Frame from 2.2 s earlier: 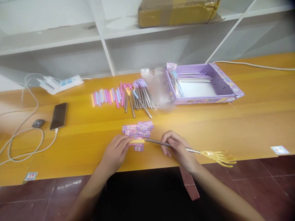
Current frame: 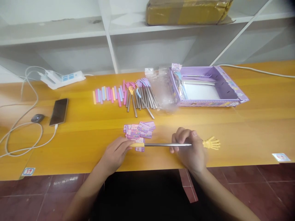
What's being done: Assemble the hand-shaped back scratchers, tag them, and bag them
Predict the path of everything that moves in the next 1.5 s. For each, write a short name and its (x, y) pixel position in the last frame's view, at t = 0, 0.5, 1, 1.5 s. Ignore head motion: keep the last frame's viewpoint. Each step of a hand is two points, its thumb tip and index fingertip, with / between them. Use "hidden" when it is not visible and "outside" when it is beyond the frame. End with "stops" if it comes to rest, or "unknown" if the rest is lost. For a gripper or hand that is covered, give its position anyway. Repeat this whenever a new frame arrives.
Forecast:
right hand: (192, 130)/(182, 145) (190, 130)/(180, 139) (208, 126)/(196, 140) (202, 130)/(192, 148)

